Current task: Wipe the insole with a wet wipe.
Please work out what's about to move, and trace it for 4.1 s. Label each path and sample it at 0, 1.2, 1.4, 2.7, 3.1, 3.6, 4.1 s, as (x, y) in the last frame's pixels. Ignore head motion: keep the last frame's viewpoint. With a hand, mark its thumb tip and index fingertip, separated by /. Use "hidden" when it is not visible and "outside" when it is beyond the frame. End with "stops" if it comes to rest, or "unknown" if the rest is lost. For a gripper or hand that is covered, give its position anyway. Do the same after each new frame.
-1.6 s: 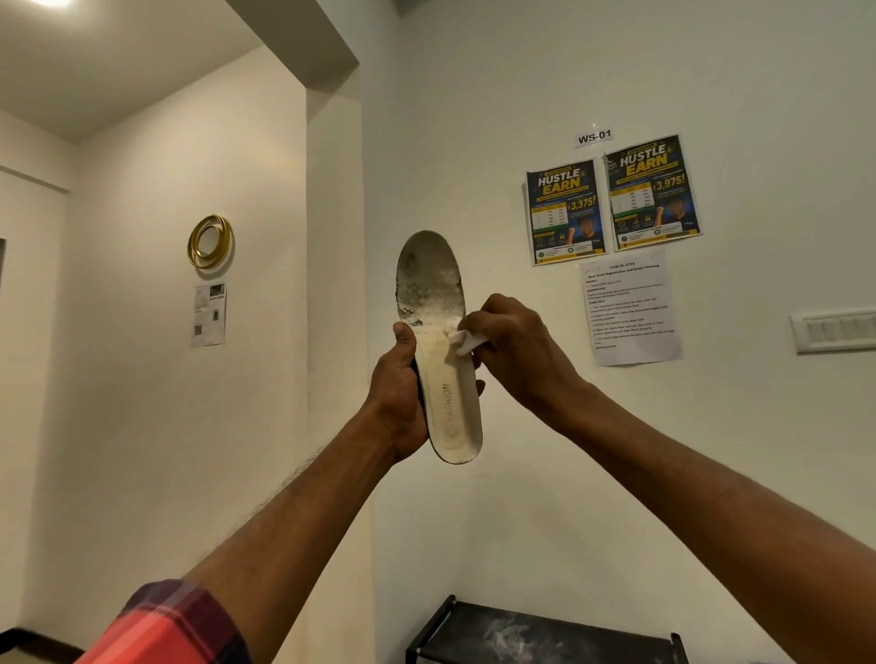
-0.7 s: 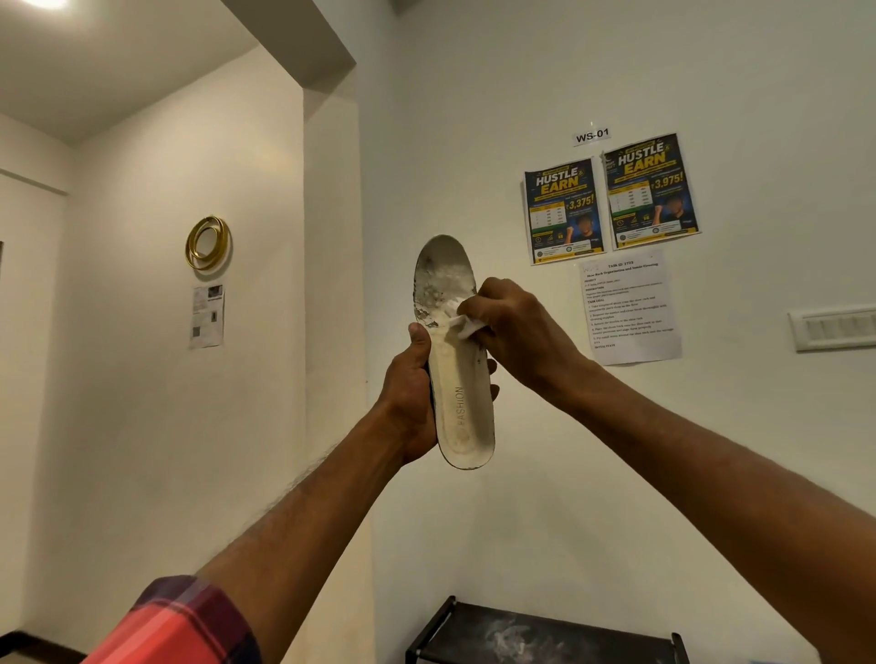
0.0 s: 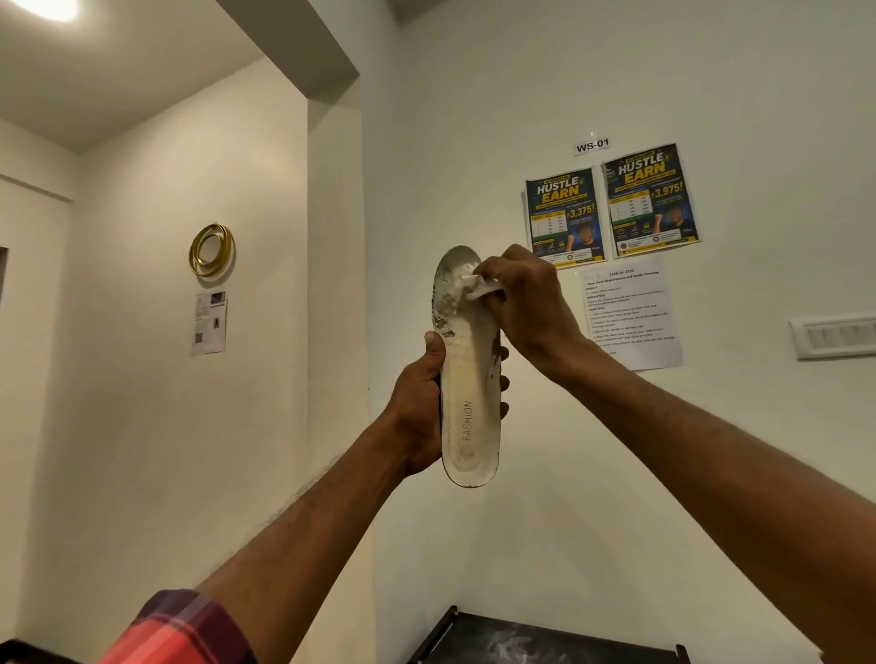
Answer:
white insole with lightly stained toe: (468, 367) (464, 373) (462, 369) (432, 343) (428, 339) (414, 337) (406, 332)
white wet wipe: (480, 286) (451, 290) (437, 320) (426, 363) (431, 366) (428, 402) (429, 422)
left hand: (431, 332)/(491, 349) (426, 338)/(487, 357) (420, 337)/(474, 345) (398, 321)/(447, 329) (392, 319)/(445, 323) (372, 315)/(428, 319) (366, 314)/(431, 316)
right hand: (477, 292)/(480, 277) (449, 301)/(449, 288) (435, 328)/(430, 312) (418, 366)/(419, 357) (426, 373)/(425, 362) (422, 410)/(423, 400) (419, 435)/(417, 417)

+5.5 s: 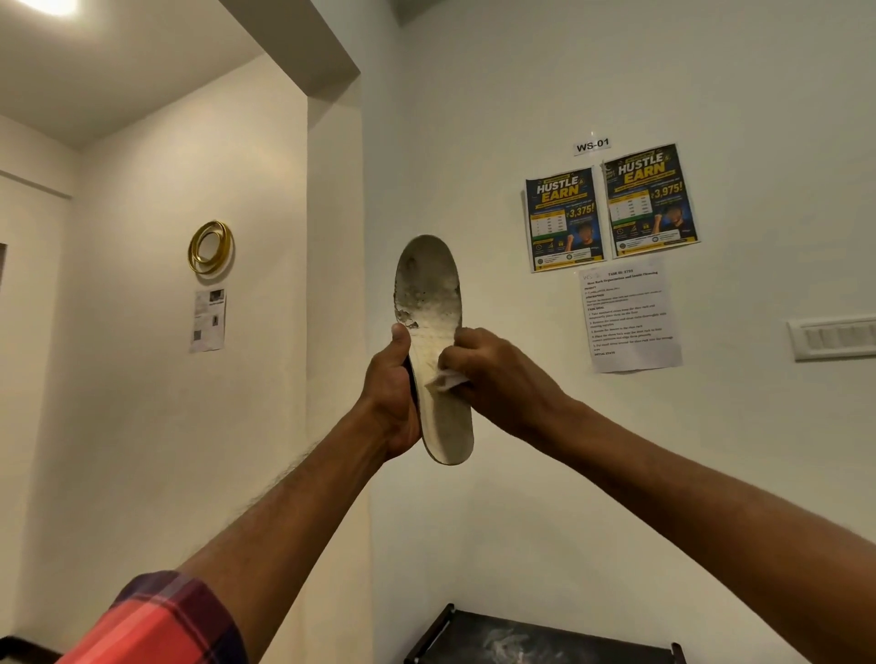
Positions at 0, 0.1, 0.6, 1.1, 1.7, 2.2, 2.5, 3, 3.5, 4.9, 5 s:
white insole with lightly stained toe: (434, 349) (431, 350) (447, 349) (453, 351) (460, 357) (465, 365) (468, 369) (465, 372) (456, 364) (347, 381) (322, 397)
white wet wipe: (449, 381) (453, 366) (465, 345) (472, 331) (479, 297) (474, 291) (480, 264) (449, 296) (437, 321) (354, 450) (332, 470)
left hand: (394, 328)/(443, 334) (394, 328)/(444, 333) (409, 321)/(460, 329) (416, 320)/(472, 333) (425, 324)/(484, 339) (431, 329)/(490, 351) (435, 332)/(494, 354) (432, 334)/(489, 356) (425, 326)/(476, 344) (304, 361)/(361, 366) (281, 377)/(338, 381)
right hand: (445, 385)/(446, 369) (450, 370)/(453, 358) (465, 352)/(463, 338) (469, 341)/(467, 325) (475, 306)/(475, 288) (472, 299)/(473, 281) (475, 267)/(480, 257) (446, 305)/(447, 287) (431, 326)/(430, 311) (340, 456)/(352, 446) (318, 479)/(326, 468)

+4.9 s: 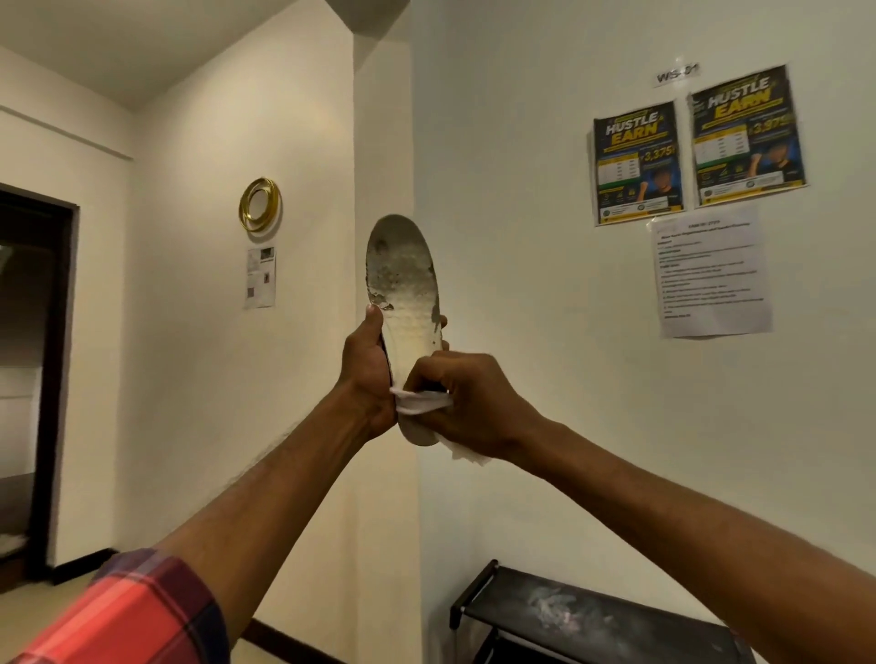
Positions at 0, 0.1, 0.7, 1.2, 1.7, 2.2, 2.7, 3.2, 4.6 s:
white insole with lightly stained toe: (409, 330) (383, 347) (290, 427) outside outside outside outside outside hidden
white insole with dark stained toe: hidden hidden hidden outside outside outside outside outside (475, 348)
white wet wipe: (420, 401) (396, 421) (319, 418) outside outside outside outside outside (491, 228)
left hand: (365, 307)/(423, 314) (341, 324)/(399, 330) (248, 411)/(304, 413) outside outside outside outside outside (422, 288)/(509, 319)
right hand: (405, 407)/(417, 397) (382, 430)/(390, 418) (311, 425)/(316, 418) outside outside outside outside outside (481, 236)/(489, 222)

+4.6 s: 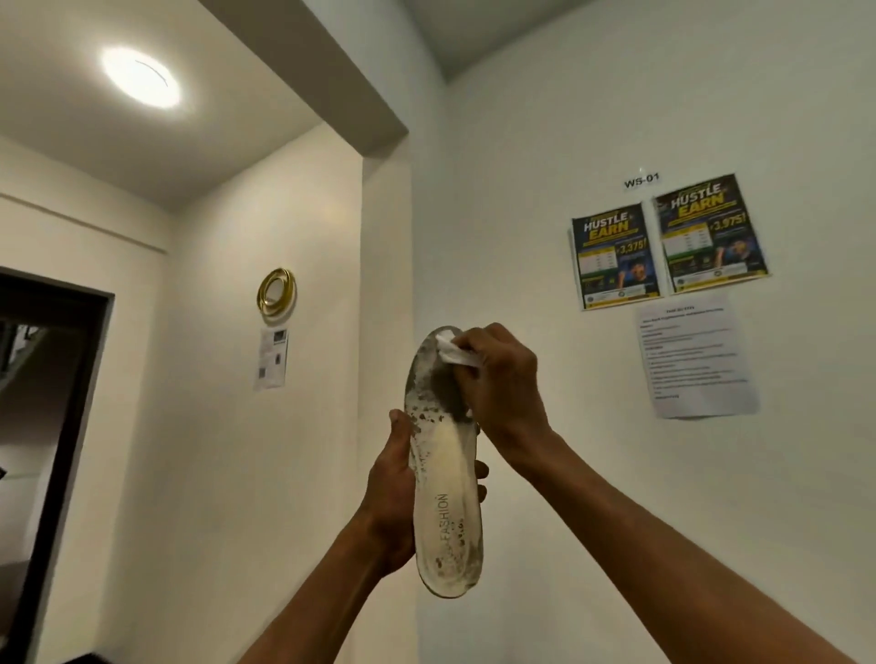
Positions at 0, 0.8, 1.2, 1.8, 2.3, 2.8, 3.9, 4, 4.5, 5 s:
white insole with dark stained toe: (445, 461) (440, 409) (436, 395) (425, 378) (418, 360) (396, 341) (369, 323) (364, 321) stops
white wet wipe: (457, 353) (442, 276) (414, 295) (409, 306) (394, 333) (382, 368) (376, 424) (378, 426) (385, 431) (400, 432)
left hand: (398, 409)/(475, 434) (393, 349)/(468, 379) (391, 335)/(466, 362) (384, 328)/(447, 338) (381, 321)/(428, 328) (361, 314)/(409, 321) (336, 294)/(395, 301) (336, 293)/(394, 302) (329, 291)/(389, 299) (330, 297)/(392, 307)
right hand: (449, 360)/(455, 349) (446, 283)/(444, 262) (420, 300)/(410, 283) (406, 315)/(403, 298) (391, 337)/(391, 321) (378, 373)/(375, 355) (364, 430)/(362, 406) (362, 435)/(360, 411) (382, 450)/(363, 419) (399, 455)/(381, 426)

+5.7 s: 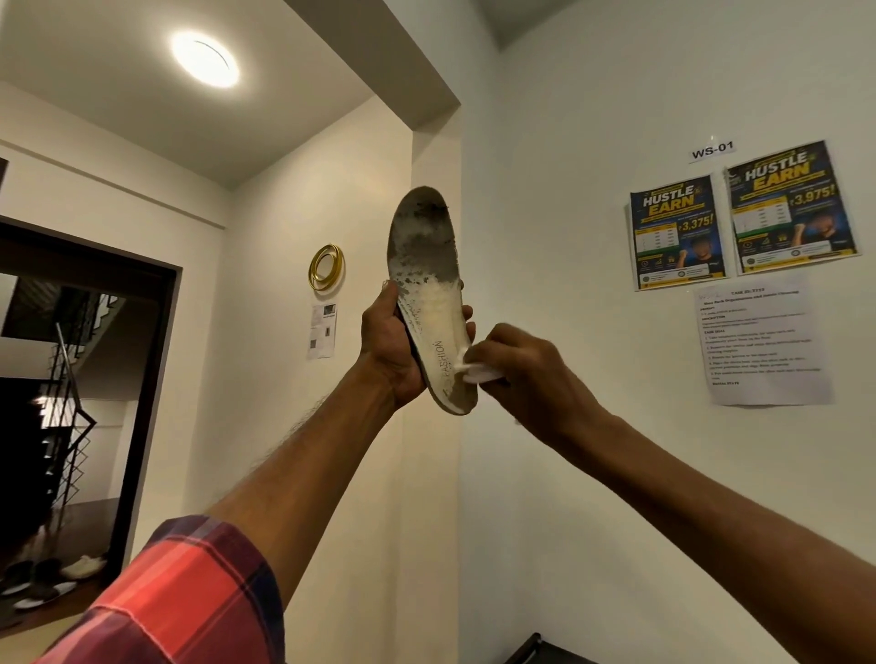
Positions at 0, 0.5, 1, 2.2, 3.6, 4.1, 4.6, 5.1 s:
white insole with dark stained toe: (431, 301) (443, 309) (460, 319) (485, 346) (495, 365) (494, 363) (488, 353) (481, 330)
white wet wipe: (476, 372) (473, 342) (485, 316) (512, 281) (506, 252) (487, 272) (469, 297) (459, 306)
left hand: (398, 278)/(456, 282) (401, 288)/(456, 288) (422, 293)/(474, 295) (448, 305)/(513, 321) (469, 317)/(533, 342) (462, 315)/(524, 342) (456, 306)/(513, 327) (444, 291)/(491, 297)
right hand: (470, 392)/(468, 371) (463, 356)/(467, 336) (474, 331)/(480, 311) (505, 290)/(506, 274) (506, 253)/(507, 242) (490, 273)/(484, 254) (472, 300)/(463, 280) (454, 307)/(450, 288)

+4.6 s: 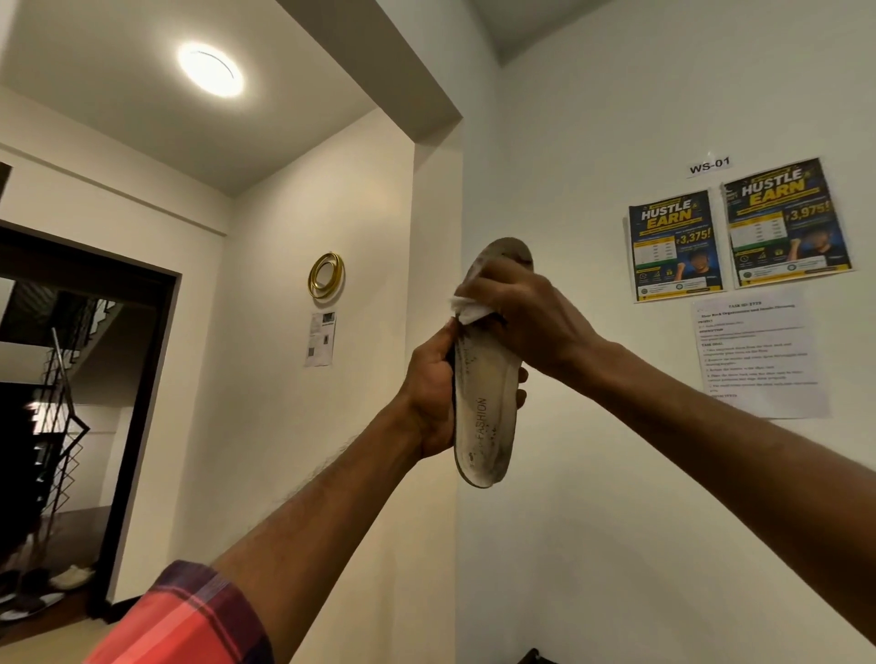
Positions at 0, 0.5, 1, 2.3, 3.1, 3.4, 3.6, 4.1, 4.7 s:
white insole with dark stained toe: (489, 366) (482, 343) (472, 336) (436, 331) stops
white wet wipe: (469, 309) (460, 318) (456, 338) (452, 398) (465, 425) (477, 445) (481, 438) (471, 432) (472, 426)
left hand: (456, 318)/(513, 340) (445, 303)/(491, 310) (443, 307)/(485, 317) (408, 302)/(460, 308) (413, 300)/(469, 305) (416, 299)/(471, 307) (420, 298)/(476, 308) (422, 300)/(476, 311) (413, 303)/(468, 311)
right hand: (473, 313)/(464, 293) (455, 319)/(451, 301) (450, 342)/(444, 319) (443, 411)/(434, 381) (450, 440)/(444, 409) (466, 456)/(451, 423) (474, 451)/(459, 420) (464, 444)/(453, 415) (461, 436)/(455, 410)

